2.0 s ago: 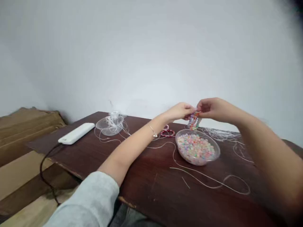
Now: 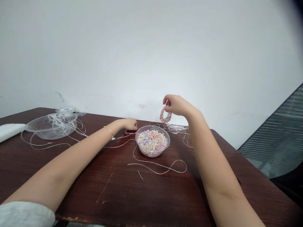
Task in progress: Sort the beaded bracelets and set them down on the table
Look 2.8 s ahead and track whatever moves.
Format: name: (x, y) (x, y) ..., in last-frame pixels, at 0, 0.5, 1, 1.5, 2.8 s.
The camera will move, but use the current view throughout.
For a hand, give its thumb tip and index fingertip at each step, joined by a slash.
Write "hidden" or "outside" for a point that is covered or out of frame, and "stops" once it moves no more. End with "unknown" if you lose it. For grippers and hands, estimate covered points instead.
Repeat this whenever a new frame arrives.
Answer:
bunch of pastel beaded bracelets: (166, 114) (170, 121) (152, 114) (155, 115) (157, 112)
red beaded bracelet: (130, 132) (135, 107) (144, 113) (145, 116) (149, 116)
left hand: (139, 129)/(138, 129) (139, 106)/(138, 109) (150, 103)/(152, 104) (150, 102)/(152, 104) (148, 97)/(154, 104)
right hand: (167, 110)/(164, 107) (169, 116)/(166, 113) (157, 107)/(151, 103) (158, 107)/(152, 107) (161, 108)/(159, 106)

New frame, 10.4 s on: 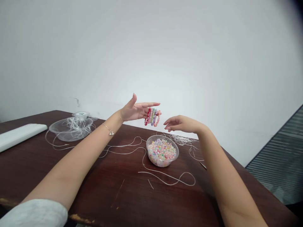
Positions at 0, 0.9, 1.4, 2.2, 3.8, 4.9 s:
bunch of pastel beaded bracelets: (155, 117) (150, 115) (144, 123) (136, 133) stops
red beaded bracelet: (148, 117) (143, 115) (139, 123) (133, 134) (131, 131) (131, 131)
left hand: (134, 91)/(159, 105) (125, 90)/(152, 99) unknown
right hand: (167, 129)/(163, 126) (162, 119)/(161, 121) (163, 120)/(162, 121) (162, 127)/(160, 127) (159, 153)/(159, 154) (162, 180)/(161, 182)

